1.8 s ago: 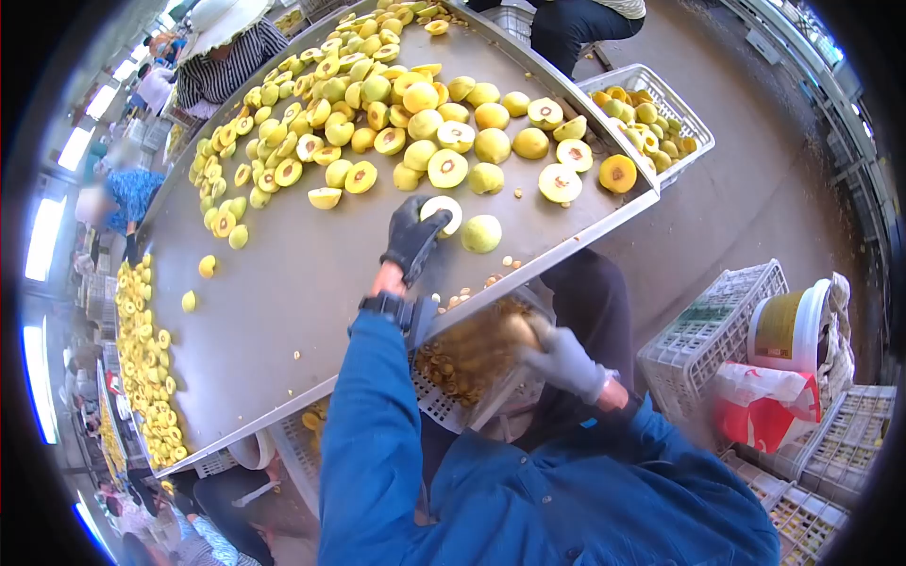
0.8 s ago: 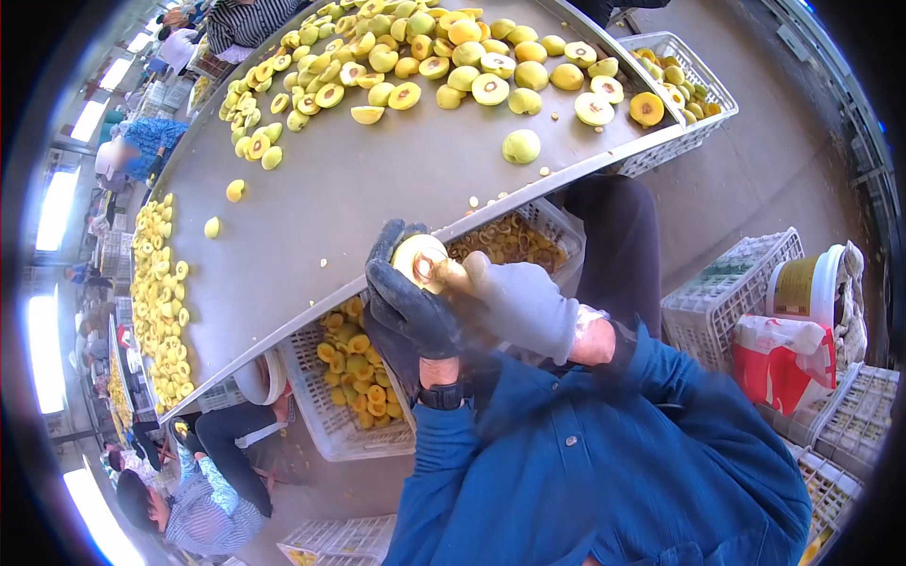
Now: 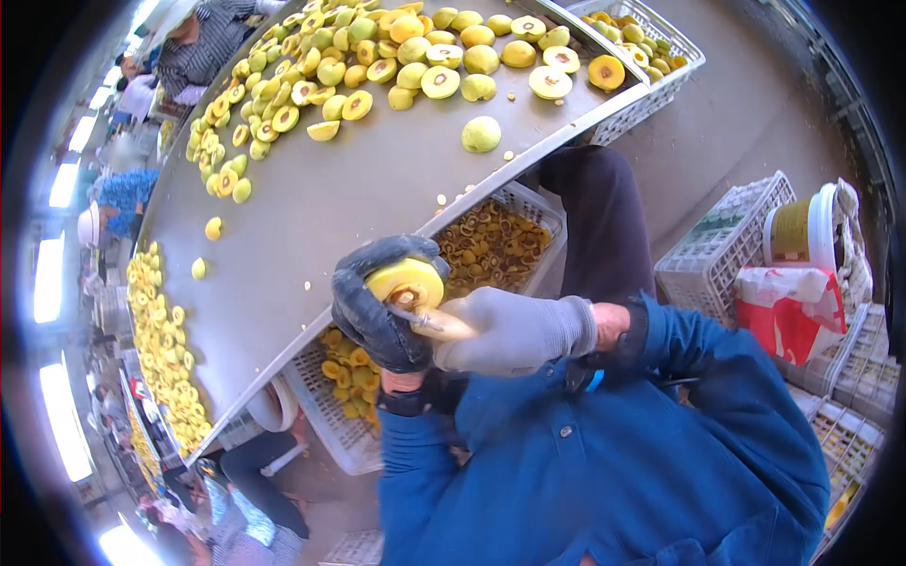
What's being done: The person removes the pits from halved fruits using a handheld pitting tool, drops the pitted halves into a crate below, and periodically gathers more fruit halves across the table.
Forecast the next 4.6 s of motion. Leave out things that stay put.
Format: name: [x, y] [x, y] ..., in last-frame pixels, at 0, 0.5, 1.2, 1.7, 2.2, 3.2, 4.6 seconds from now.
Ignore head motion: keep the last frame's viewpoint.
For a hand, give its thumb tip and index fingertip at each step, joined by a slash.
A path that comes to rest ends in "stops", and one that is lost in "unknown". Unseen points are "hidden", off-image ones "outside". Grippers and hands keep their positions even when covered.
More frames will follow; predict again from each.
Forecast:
wooden-handled pitting tool: [439, 324] [422, 301] hidden hidden hidden hidden hidden
yellow peach half: [357, 106] [357, 106] [357, 106] [361, 110] [423, 199] stops
yellow peach half: [323, 130] [323, 130] [323, 130] [337, 151] [354, 175] [347, 178] hidden
yellow peach half: [335, 108] [335, 108] [335, 108] [336, 102] [397, 151] [397, 151] hidden
left hand: [352, 275]/[404, 249] [353, 284]/[383, 250] [307, 379]/[298, 375] [353, 102]/[327, 96] [334, 123]/[317, 103] [345, 139]/[334, 123] [274, 115]/[256, 114]
right hand: [447, 357]/[444, 351] [435, 319]/[443, 301] [500, 248]/[507, 258] [489, 255]/[492, 263] [488, 273]/[493, 279] [480, 272]/[482, 267] [493, 279]/[497, 264]

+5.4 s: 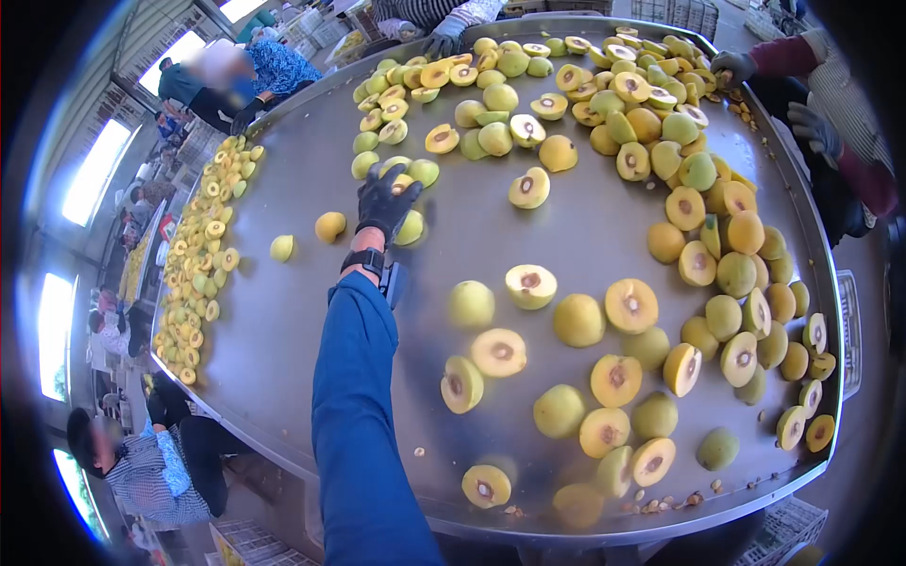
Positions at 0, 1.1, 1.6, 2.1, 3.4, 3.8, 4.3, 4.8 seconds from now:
wooden-handled pitting tool: hidden hidden [600, 533] outside outside outside outside outside
yellow peach half: hidden [553, 307] [581, 372] [539, 562] outside outside outside outside
left hand: [419, 188]/[398, 165] [561, 342]/[575, 302] [580, 392]/[602, 347] outside/[551, 530] outside outside outside outside
right hand: [593, 514]/[601, 501] [595, 527]/[599, 514] [590, 545]/[599, 535] outside outside outside outside outside

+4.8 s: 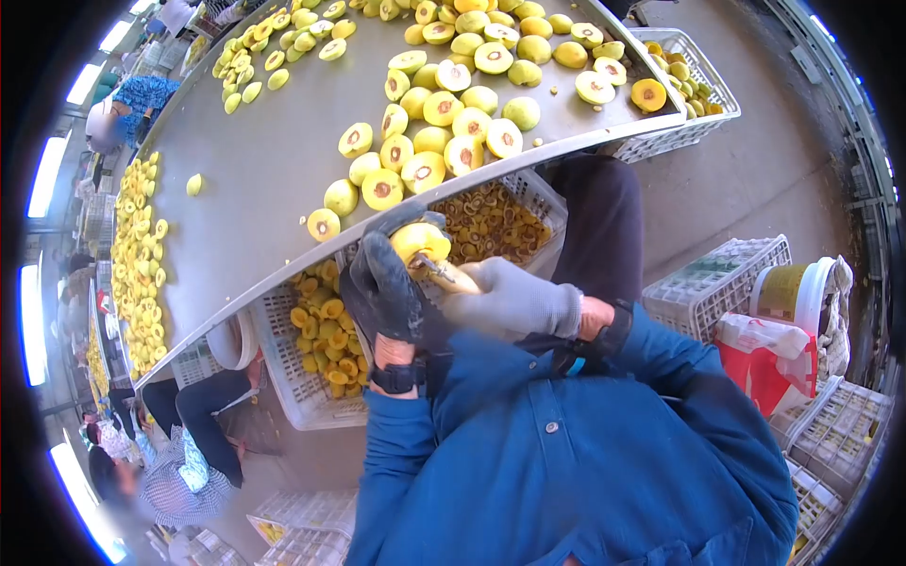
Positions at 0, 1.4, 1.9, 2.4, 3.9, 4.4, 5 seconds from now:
wooden-handled pitting tool: [447, 276] hidden [486, 265] [391, 261] [432, 299] [425, 287] [457, 262]
yellow peach half: [419, 246] [394, 255] hidden hidden hidden hidden hidden
yellow peach half: [323, 225] [323, 225] [324, 224] [343, 251] [412, 263] [400, 257] [358, 262]
left hand: [390, 246]/[399, 205] [355, 253]/[390, 228] [325, 221]/[310, 211] [363, 236]/[345, 219] [376, 249]/[406, 202] [337, 237]/[388, 209] [308, 262]/[338, 226]
right hand: [451, 307]/[455, 312] [503, 238]/[493, 226] [490, 278]/[497, 265] [389, 285]/[402, 265] [440, 326]/[443, 327] [434, 321]/[436, 327] [472, 275]/[462, 264]

